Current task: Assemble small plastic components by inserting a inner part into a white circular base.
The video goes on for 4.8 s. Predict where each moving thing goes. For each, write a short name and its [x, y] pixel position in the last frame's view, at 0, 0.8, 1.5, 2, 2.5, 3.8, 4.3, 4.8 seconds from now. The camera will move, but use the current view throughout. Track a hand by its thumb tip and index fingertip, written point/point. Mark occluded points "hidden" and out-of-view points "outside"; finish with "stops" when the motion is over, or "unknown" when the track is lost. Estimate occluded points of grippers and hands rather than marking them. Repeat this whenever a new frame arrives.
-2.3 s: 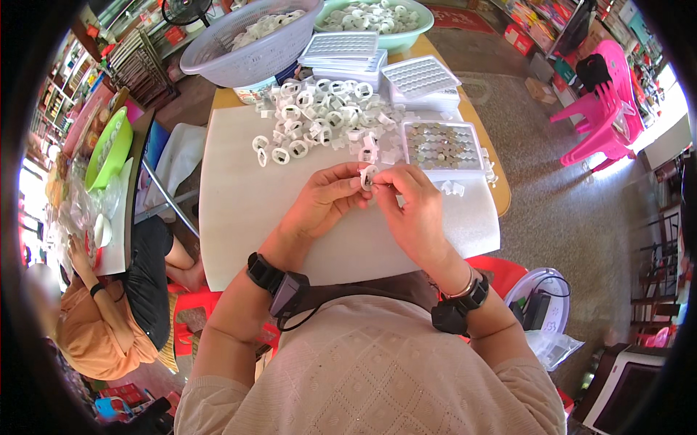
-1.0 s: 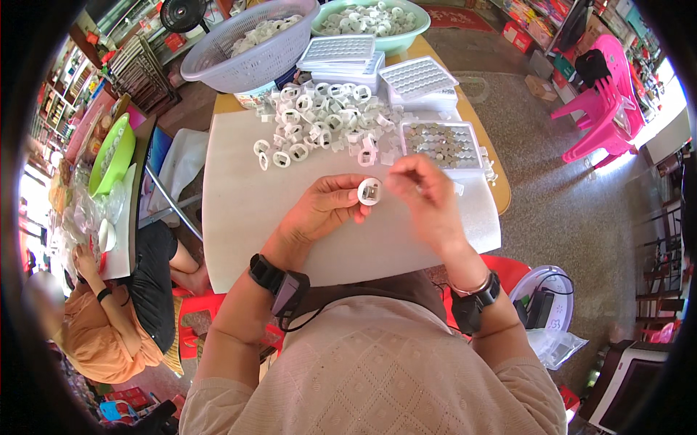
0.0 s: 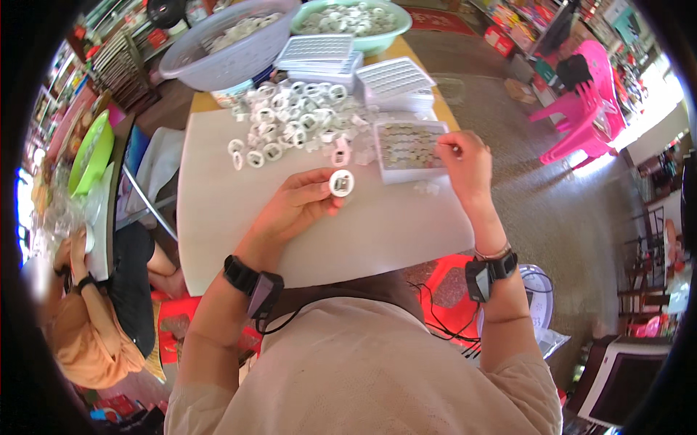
silver button battery: [455, 149] [405, 164] [345, 182] [345, 187] hidden hidden hidden hidden
right hand: [438, 146]/[437, 143] [367, 220]/[365, 216] [355, 190]/[353, 178] [354, 188]/[350, 172] [354, 187]/[349, 175] [351, 185]/[343, 165] [349, 186]/[342, 171] [351, 186]/[344, 172]

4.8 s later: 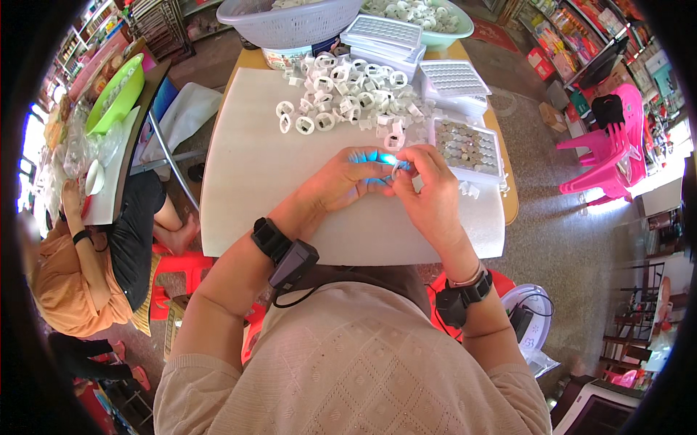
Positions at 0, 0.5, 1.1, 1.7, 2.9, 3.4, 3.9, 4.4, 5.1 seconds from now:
white circular plastic base: [397, 170] [396, 171] [396, 155] [381, 133] [393, 158] [396, 167] [397, 168] [390, 162] [388, 165]
translucent round plastic cover: hidden hidden hidden [393, 184] [406, 167] [398, 168] [399, 167] [391, 159] [388, 162]
left hand: [385, 166]/[400, 160] [386, 163]/[400, 162] [378, 146]/[397, 148] [364, 130]/[376, 133] [378, 151]/[394, 151] [381, 158]/[397, 159] [384, 161]/[401, 160] [389, 167]/[391, 158] [384, 166]/[383, 164]
right hand: [404, 172]/[402, 157] [407, 166]/[405, 158] [410, 158]/[411, 155] [402, 187]/[400, 178] [422, 177]/[423, 170] [414, 176]/[415, 170] [413, 174]/[415, 165] [397, 170]/[403, 161] [395, 168]/[396, 164]

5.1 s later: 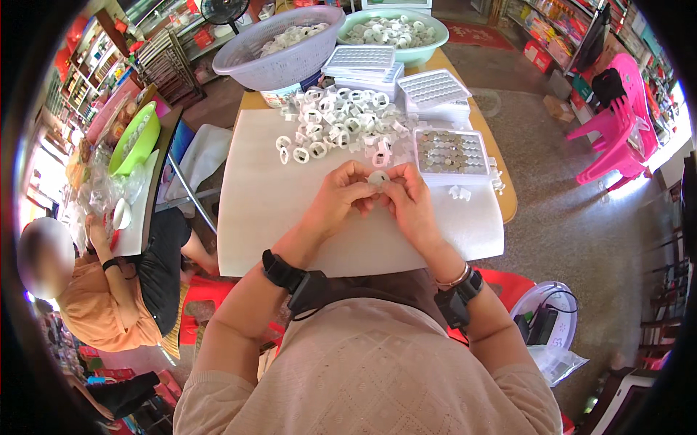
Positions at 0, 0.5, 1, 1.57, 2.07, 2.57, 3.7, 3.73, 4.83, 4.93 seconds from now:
white circular plastic base: [317, 150] [317, 150] [317, 150] [317, 150] [336, 163] [377, 176] [385, 179] [384, 179] [376, 180] [382, 181]
left hand: [373, 183]/[373, 181] [371, 184]/[371, 177] [366, 91]/[367, 87] [303, 124]/[305, 124] [326, 158]/[326, 151] [367, 176]/[383, 168] [369, 176]/[389, 173] [370, 176]/[389, 173] [363, 178]/[381, 173] [370, 179]/[388, 174]
right hand: [385, 183]/[386, 179] [382, 183]/[386, 177] [384, 193]/[379, 192] [382, 193]/[379, 190] [382, 193]/[380, 189] [387, 179]/[391, 173] [397, 178]/[396, 174] [395, 179]/[393, 175] [470, 163]/[470, 161] [461, 163]/[461, 160]

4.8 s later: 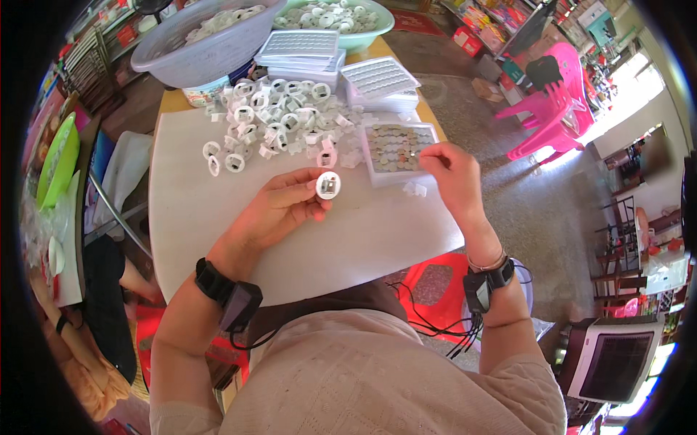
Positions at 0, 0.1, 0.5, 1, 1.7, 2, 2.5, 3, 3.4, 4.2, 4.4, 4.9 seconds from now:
white circular plastic base: [328, 185] [334, 184] [335, 185] [334, 188] [335, 196] [334, 195] [326, 180] [314, 173] stops
left hand: [314, 184]/[332, 175] [321, 184]/[339, 176] [321, 183]/[343, 177] [325, 184]/[345, 180] [325, 190]/[348, 186] [327, 189]/[346, 187] [314, 171]/[334, 168] [303, 166]/[316, 161] [296, 162]/[309, 155] [298, 161]/[311, 161] stops
right hand: [428, 159]/[427, 156] [421, 160]/[421, 156] [350, 189]/[351, 186] [347, 189]/[347, 184] [347, 192]/[343, 183] [343, 195]/[344, 187] [331, 177]/[335, 176] [318, 169]/[317, 168] [320, 172]/[318, 162] [319, 178]/[315, 158] [315, 181]/[314, 162] [324, 174]/[316, 153]

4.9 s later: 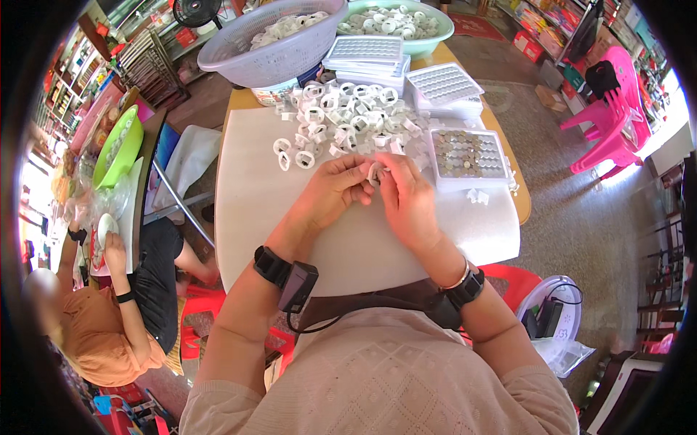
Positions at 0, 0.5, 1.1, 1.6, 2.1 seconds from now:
white circular plastic base: [375, 174] [362, 158] [372, 165] [370, 165] [376, 171]
left hand: [365, 163]/[376, 166] [349, 154]/[365, 149] [357, 161]/[374, 154] [359, 161]/[376, 154] [368, 166]/[379, 160]
right hand: [389, 176]/[382, 155] [390, 175]/[387, 161] [381, 182]/[381, 162] stops

